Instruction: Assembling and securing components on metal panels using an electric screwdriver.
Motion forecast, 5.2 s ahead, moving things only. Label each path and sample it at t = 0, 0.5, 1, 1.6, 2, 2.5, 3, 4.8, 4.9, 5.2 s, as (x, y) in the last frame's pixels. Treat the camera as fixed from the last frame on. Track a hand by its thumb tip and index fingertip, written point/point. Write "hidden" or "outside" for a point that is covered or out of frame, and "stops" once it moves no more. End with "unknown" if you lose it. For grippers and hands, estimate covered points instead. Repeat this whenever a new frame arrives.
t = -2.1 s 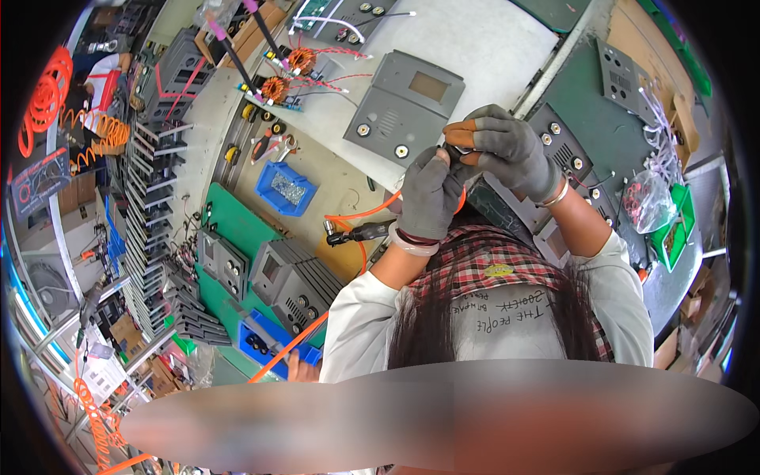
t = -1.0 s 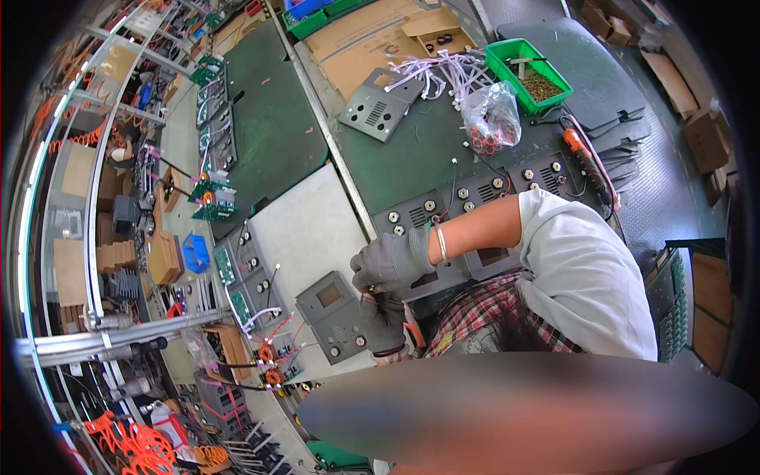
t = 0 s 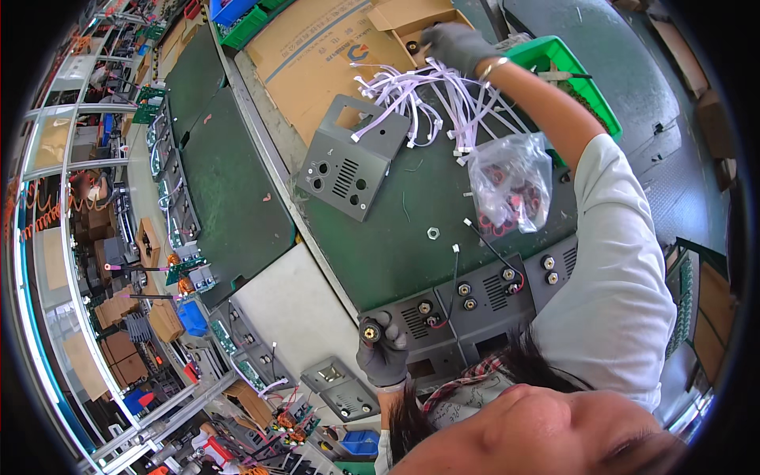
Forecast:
black round terminal cap: (370, 331) (370, 305) (374, 301) (358, 326) (347, 346) (356, 319) (365, 336) (372, 333) stops
black terminal socket with brass core: hidden hidden (428, 29) (387, 113) (398, 248) (396, 354) (391, 361) (393, 360) stops
silver hex nut: hidden hidden hidden (396, 115) (408, 254) (400, 357) (393, 361) (389, 368) (389, 369) (394, 372)
left hand: (360, 341)/(367, 317) (361, 312)/(365, 296) (365, 308)/(370, 291) (350, 335)/(355, 319) (339, 357)/(346, 343) (349, 336)/(360, 317) (363, 349)/(373, 332) (369, 342)/(375, 336) (368, 342)/(374, 337) (371, 342)/(382, 329)
right hand: (430, 51)/(422, 43) (444, 30)/(434, 18) (426, 35)/(423, 24) (401, 91)/(374, 120) (410, 228)/(397, 249) (389, 366)/(393, 345) (404, 373)/(385, 362) (412, 379)/(390, 370) (412, 379)/(390, 372) (416, 374)/(389, 364)

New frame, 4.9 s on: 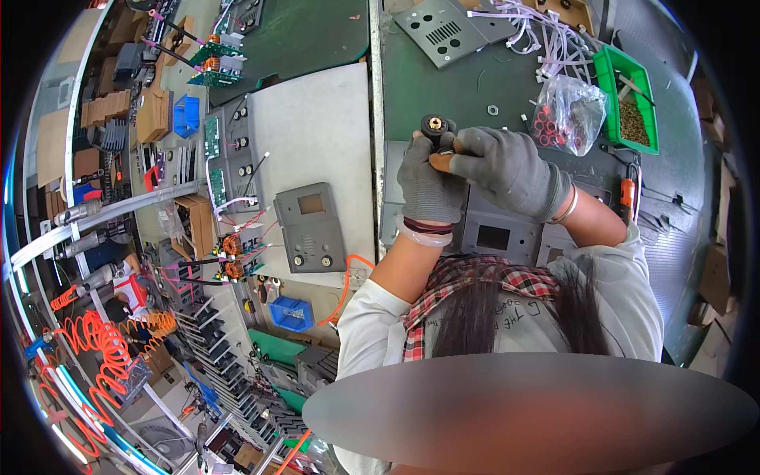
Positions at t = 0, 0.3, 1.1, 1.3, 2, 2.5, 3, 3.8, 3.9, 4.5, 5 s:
black round terminal cap: (435, 125) (435, 126) (429, 132) (430, 131) (440, 130) (442, 130) (440, 126) (436, 129) (434, 125) (401, 151) (360, 246)
black terminal socket with brass core: (446, 156) (447, 162) hidden hidden hidden (451, 158) (451, 157) (452, 143) (452, 139) (464, 106) (461, 109)
silver hex nut: (446, 154) (445, 165) (438, 168) (439, 167) (445, 164) (448, 161) (489, 132) hidden hidden hidden hidden
left hand: (424, 134)/(435, 129) (423, 138)/(441, 131) (416, 137)/(436, 130) (420, 140)/(439, 133) (421, 135)/(448, 130) (424, 135)/(442, 129) (423, 131)/(443, 125) (424, 132)/(436, 133) (424, 127)/(437, 130) (386, 157)/(399, 149) (349, 256)/(358, 245)
right hand: (461, 180)/(448, 156) (464, 179)/(448, 150) (454, 181)/(442, 156) (451, 179)/(441, 158) (454, 171)/(447, 156) (462, 171)/(453, 151) (497, 128)/(481, 124) (451, 155)/(447, 146) (454, 146)/(447, 140) (465, 97)/(460, 104) (424, 126)/(424, 121)

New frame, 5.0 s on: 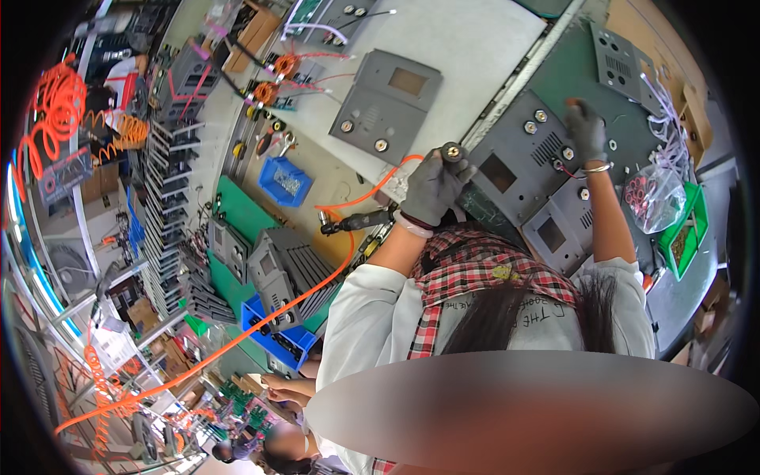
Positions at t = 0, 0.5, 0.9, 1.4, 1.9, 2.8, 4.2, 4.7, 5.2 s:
gray metal front panel: (387, 107) (383, 104) (365, 132) (380, 132) (389, 131) (384, 111) (380, 122) stops
black round terminal cap: (452, 152) (363, 179) hidden hidden hidden (387, 185) (409, 109) (407, 112) (393, 145)
left hand: (433, 153)/(450, 149) (354, 185)/(362, 179) (399, 180)/(395, 169) (414, 187)/(414, 175) (415, 183)/(417, 170) (372, 188)/(384, 178) (374, 155)/(385, 147) (363, 155)/(380, 145) (373, 158)/(392, 144)
right hand: (563, 107)/(561, 104) (415, 136)/(428, 144) (411, 167)/(416, 180) (426, 181)/(427, 183) (436, 179)/(434, 183) (408, 175)/(416, 154) (407, 120)/(412, 103) (404, 121)/(411, 107) (394, 155)/(396, 139)

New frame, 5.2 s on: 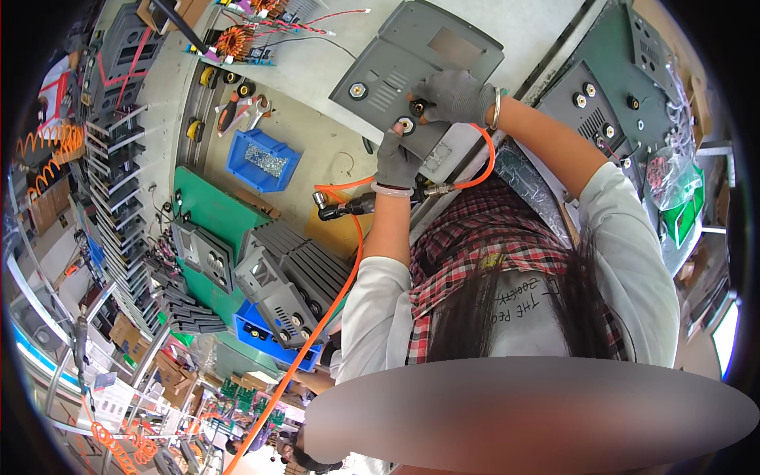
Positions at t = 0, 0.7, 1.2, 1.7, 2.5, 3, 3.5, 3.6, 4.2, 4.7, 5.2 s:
gray metal front panel: (416, 74) (410, 76) (410, 78) (409, 77) (407, 79) (407, 79) (406, 80) (407, 79) (407, 78) (301, 158) (225, 281)
black round terminal cap: (418, 107) (423, 104) (424, 102) (422, 104) (423, 104) (423, 105) (422, 105) (421, 104) (425, 102) (347, 164) (274, 261)
silver hex nut: hidden hidden hidden hidden hidden (424, 103) (422, 104) (422, 102) (424, 102) (348, 163) (274, 259)
left hand: (396, 124)/(412, 105) (412, 130)/(420, 108) (413, 128)/(420, 105) (413, 127)/(419, 109) (415, 130)/(420, 105) (417, 132)/(421, 106) (417, 132)/(421, 107) (415, 132)/(421, 106) (416, 130)/(421, 104) (362, 205)/(345, 179) (306, 277)/(304, 285)
right hand: (422, 120)/(420, 99) (437, 102)/(428, 89) (441, 86)/(427, 79) (433, 105)/(421, 97) (424, 103)/(432, 90) (422, 106)/(427, 93) (425, 108)/(423, 94) (425, 107)/(422, 92) (425, 91)/(434, 84) (430, 181)/(423, 177) (386, 205)/(375, 188)

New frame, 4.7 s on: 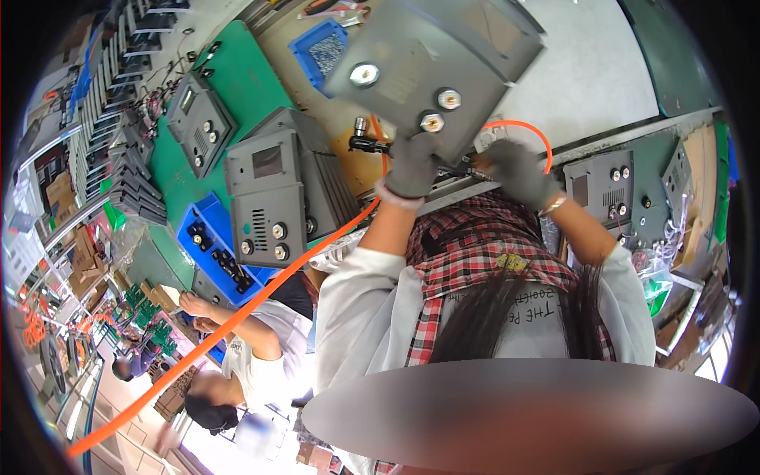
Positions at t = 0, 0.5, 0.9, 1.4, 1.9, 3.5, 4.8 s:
gray metal front panel: (437, 62) (271, 118) (395, 39) (526, 74) (559, 72) (485, 253) (200, 114)
black round terminal cap: (448, 100) (307, 155) (410, 84) (515, 112) (546, 120) hidden (214, 109)
silver hex nut: (449, 100) (309, 153) (411, 83) (516, 111) hidden hidden (214, 108)
black pneumatic ratchet wrench: (380, 147) (411, 147) (579, 188) (590, 193) (570, 183) (611, 139) (496, 206)
left hand: (436, 142)/(435, 111) (337, 179)/(333, 187) (399, 128)/(396, 105) (481, 132)/(489, 105) (512, 152)/(518, 121) (375, 261)/(379, 217) (217, 115)/(227, 106)
right hand: (488, 162)/(481, 156) (426, 164)/(420, 144) (571, 242)/(559, 201) (567, 241)/(574, 212) (555, 242)/(570, 192) (596, 160)/(595, 150) (501, 248)/(501, 224)

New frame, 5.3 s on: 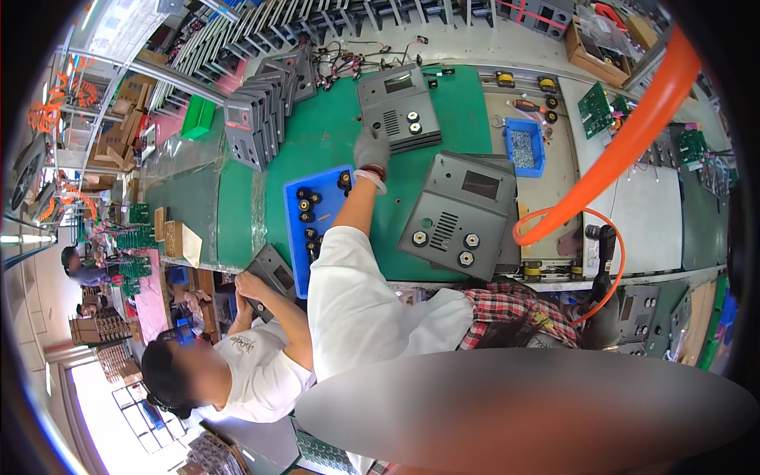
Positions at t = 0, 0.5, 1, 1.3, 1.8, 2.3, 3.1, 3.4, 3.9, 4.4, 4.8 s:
black pneumatic ratchet wrench: (603, 264) (606, 260) (600, 280) (595, 281) (542, 247) (535, 245) (539, 244) (541, 268) (541, 262) (497, 257) (501, 251)
gray metal front panel: (457, 214) (457, 214) (457, 214) (463, 213) (493, 212) (494, 213) (489, 210) (490, 210) (486, 207) (485, 210) (489, 197)
left hand: (386, 137)/(382, 138) (378, 137)/(373, 137) (385, 131)/(375, 130) (415, 213)/(412, 203) (441, 239)/(450, 224) (450, 224)/(454, 226) (451, 226)/(452, 225) (455, 228)/(457, 221) (450, 226)/(451, 222) (454, 230)/(454, 227) (456, 215)/(461, 214)
right hand: (592, 300)/(593, 283) (593, 302)/(596, 283) (582, 317)/(588, 301) (583, 325)/(589, 294) (554, 295)/(553, 266) (547, 289)/(552, 264) (547, 291)/(552, 264) (554, 304)/(555, 278) (552, 303)/(554, 279) (524, 298)/(522, 265) (522, 297)/(519, 259)

